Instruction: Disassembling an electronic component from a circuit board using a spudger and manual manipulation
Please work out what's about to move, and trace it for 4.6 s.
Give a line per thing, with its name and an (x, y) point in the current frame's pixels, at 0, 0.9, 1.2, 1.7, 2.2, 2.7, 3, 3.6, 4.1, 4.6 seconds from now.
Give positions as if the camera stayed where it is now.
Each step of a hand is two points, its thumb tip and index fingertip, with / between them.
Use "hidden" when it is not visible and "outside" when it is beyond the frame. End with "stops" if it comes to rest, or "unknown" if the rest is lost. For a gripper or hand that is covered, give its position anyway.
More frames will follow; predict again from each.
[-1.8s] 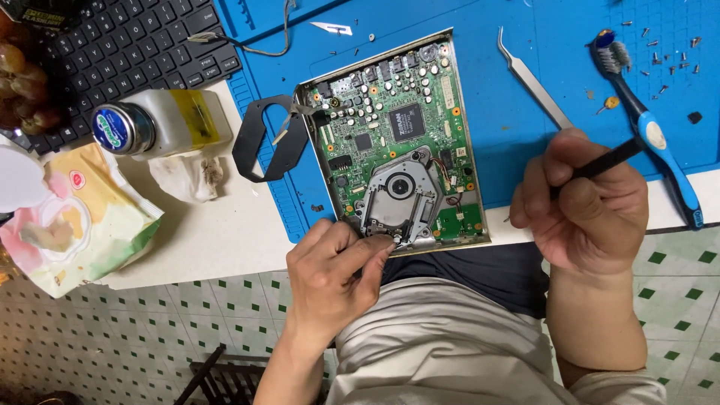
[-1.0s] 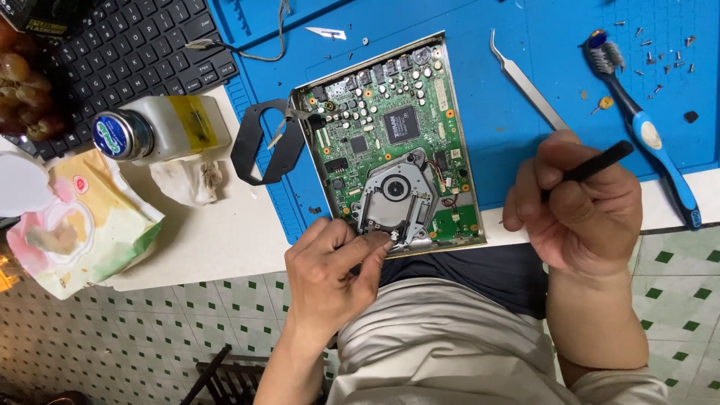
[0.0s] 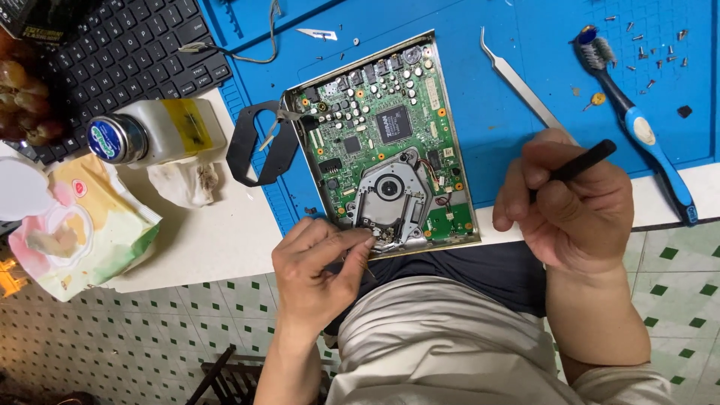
black pen-shaped spudger tool: (559, 175) (498, 230) (451, 247) (433, 251) (450, 243) (459, 227) (457, 228) (442, 238) (443, 238) (454, 229)
left hand: (370, 235)/(369, 237) (373, 240)/(375, 241) (370, 241)/(378, 242) (375, 243)/(382, 247) (374, 247)/(382, 252) (380, 242)/(383, 252) (379, 239)/(385, 246) (381, 242)/(387, 244) (387, 253)/(388, 238) (394, 253)/(391, 236)
right hand: (546, 193)/(533, 149) (475, 248)/(503, 218) (430, 250)/(450, 236) (420, 256)/(448, 250) (430, 250)/(465, 237) (448, 236)/(488, 213) (440, 237)/(478, 215) (422, 244)/(448, 231) (423, 245)/(451, 227) (443, 239)/(471, 209)

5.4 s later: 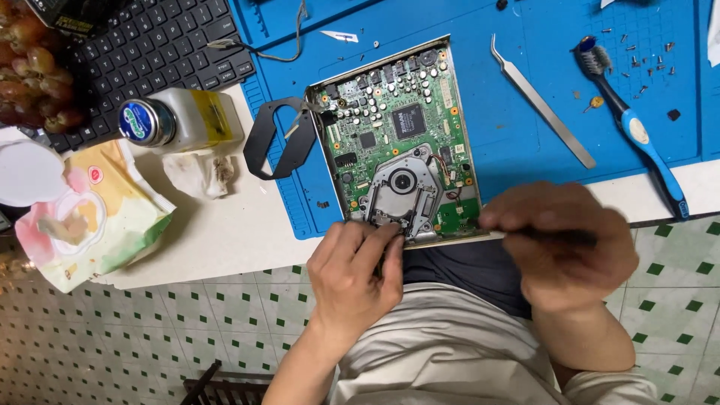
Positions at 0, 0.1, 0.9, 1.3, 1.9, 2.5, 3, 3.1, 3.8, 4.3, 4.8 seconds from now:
black pen-shaped spudger tool: (529, 233) (542, 201) (558, 167) (555, 167) (557, 171) (554, 171) (555, 169) (556, 169) (553, 168) (433, 312) (422, 314)
left hand: (397, 235)/(399, 230) (396, 235)/(399, 231) (402, 228)/(395, 237) (403, 229)/(398, 235) (382, 244)/(377, 232) (403, 228)/(402, 227) (394, 233)/(393, 237) (370, 239)/(372, 240) (323, 257)/(324, 255) (381, 296)/(390, 297) (375, 312)/(384, 304)
right hand: (509, 237)/(543, 218) (517, 191)/(560, 189) (550, 173)/(571, 151) (544, 173)/(564, 151) (555, 169)/(565, 150) (556, 169)/(562, 145) (554, 168)/(559, 145) (558, 167)/(560, 146) (549, 171)/(561, 139) (404, 306)/(401, 289) (398, 301)/(398, 297)

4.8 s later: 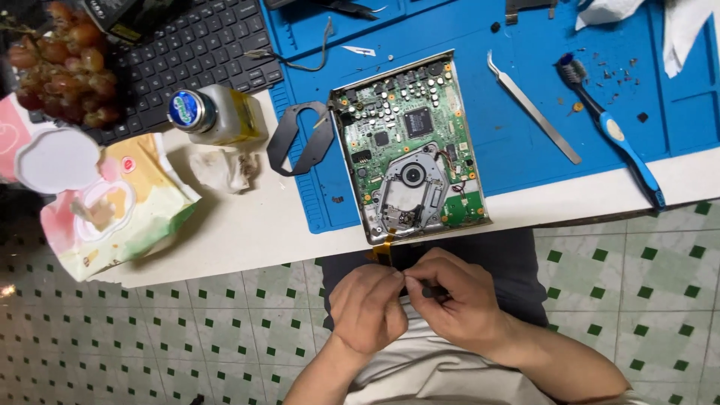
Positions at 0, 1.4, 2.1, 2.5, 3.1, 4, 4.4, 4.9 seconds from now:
black pen-shaped spudger tool: (432, 291) (386, 232) (389, 246) (390, 236) (401, 225) (452, 206) (435, 203) (443, 203)
left hand: (390, 285)/(398, 278) (348, 231)/(348, 227) (335, 234)/(346, 232) (344, 225)/(352, 230) (352, 225)/(360, 230) (335, 215)/(337, 217) stops
right hand: (409, 280)/(409, 277) (360, 229)/(362, 230) (358, 240)/(353, 229) (358, 229)/(352, 226) (368, 229)/(363, 232) (431, 210)/(429, 210) (422, 211)/(426, 216) (422, 207)/(429, 212)

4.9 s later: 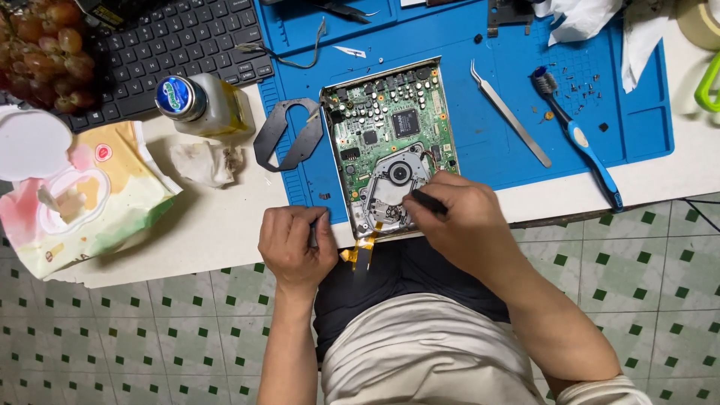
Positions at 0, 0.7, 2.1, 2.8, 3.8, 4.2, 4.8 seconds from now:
black pen-shaped spudger tool: (428, 201) (416, 213) (408, 211) (401, 207) (504, 203) (474, 195) (489, 179)
left hand: (323, 213)/(326, 213) (323, 210)/(325, 210) (324, 211)/(326, 211) (324, 213)/(326, 213) (395, 257)/(403, 256) (382, 252)/(383, 248) (388, 214)/(385, 217)
right hand: (408, 205)/(414, 209) (413, 211)/(408, 214) (411, 212)/(410, 213) (411, 214)/(408, 204) (516, 207)/(472, 195) (466, 203)/(460, 192) (481, 181)/(480, 175)

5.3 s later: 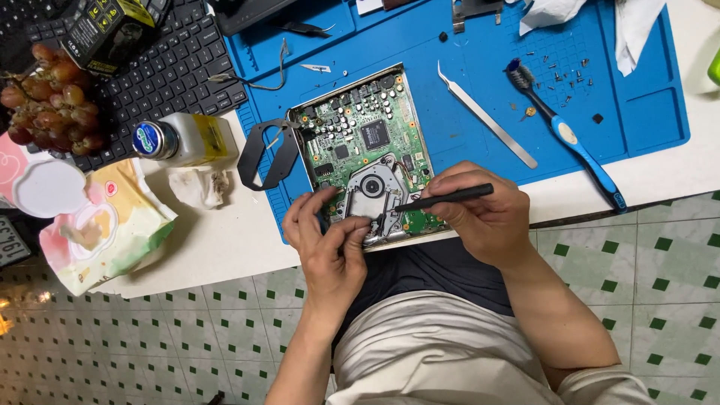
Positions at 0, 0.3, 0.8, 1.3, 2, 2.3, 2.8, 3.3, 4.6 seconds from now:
black pen-shaped spudger tool: (443, 198) (442, 200) (441, 201) (443, 202) (432, 207) (428, 204) (420, 209) (420, 207) (430, 202)
left hand: (366, 221)/(365, 223) (367, 222)/(367, 221) (369, 224)/(371, 223) (369, 226)/(371, 229) (370, 223)/(370, 222) (369, 227)/(369, 225) (368, 227)/(370, 224) (369, 227)/(367, 225) (378, 265)/(376, 246)
right hand: (435, 201)/(433, 190) (433, 204)/(431, 193) (430, 207)/(431, 192) (430, 208)/(430, 193) (424, 218)/(448, 170) (423, 214)/(449, 168) (413, 220)/(434, 178) (415, 218)/(437, 177) (428, 209)/(468, 164)

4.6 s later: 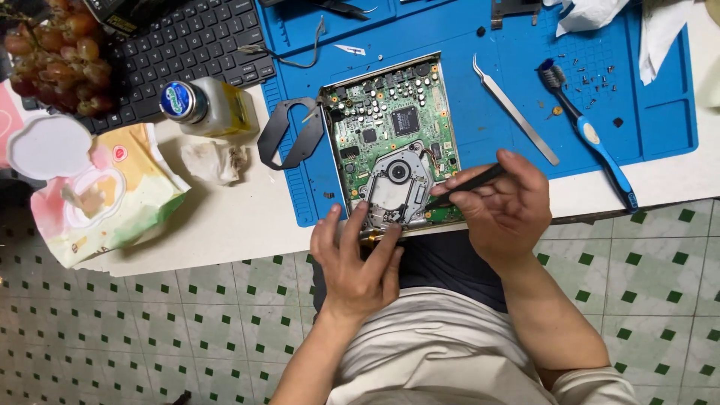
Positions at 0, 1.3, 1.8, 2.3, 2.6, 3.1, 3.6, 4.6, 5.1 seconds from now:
black pen-shaped spudger tool: (462, 188) (421, 237) (418, 235) (417, 233) (417, 234) (415, 233) (411, 226) (395, 224) (387, 227)
left hand: (401, 250)/(400, 230) (390, 248)/(391, 222) (382, 245)/(392, 223) stops
right hand: (458, 195)/(506, 151) (421, 234)/(452, 248) (418, 232)/(448, 244) (420, 232)/(449, 241) (420, 232)/(447, 241) (429, 231)/(444, 244) (410, 229)/(434, 226) (401, 236)/(407, 225) (395, 236)/(393, 228)

